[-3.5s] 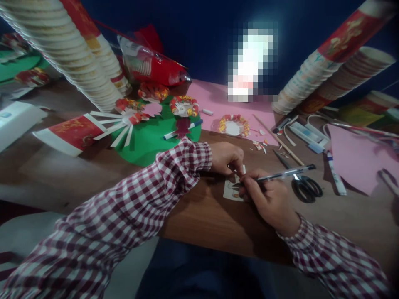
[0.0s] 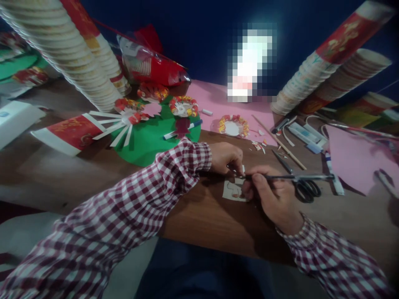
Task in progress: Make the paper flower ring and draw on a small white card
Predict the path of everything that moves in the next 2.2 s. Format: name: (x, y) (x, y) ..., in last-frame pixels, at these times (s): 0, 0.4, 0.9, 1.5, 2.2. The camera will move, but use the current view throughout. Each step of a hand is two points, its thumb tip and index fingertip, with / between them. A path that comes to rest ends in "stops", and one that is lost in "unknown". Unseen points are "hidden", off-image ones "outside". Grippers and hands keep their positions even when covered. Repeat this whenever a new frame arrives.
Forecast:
black pen with clear barrel: (286, 177) (259, 195) (253, 194) (252, 193) hidden
left hand: (232, 178)/(241, 177) (232, 179)/(243, 177) (234, 177)/(243, 173) (237, 215)/(234, 194) (240, 213)/(235, 190)
right hand: (253, 176)/(246, 175) (245, 192)/(246, 192) (243, 190)/(242, 191) (243, 190)/(239, 185) unknown

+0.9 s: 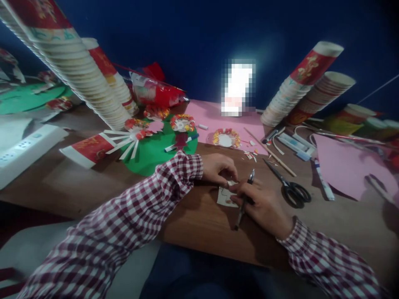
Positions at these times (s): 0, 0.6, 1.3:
left hand: (227, 184)/(236, 181) (228, 219)/(226, 200) (232, 217)/(228, 196)

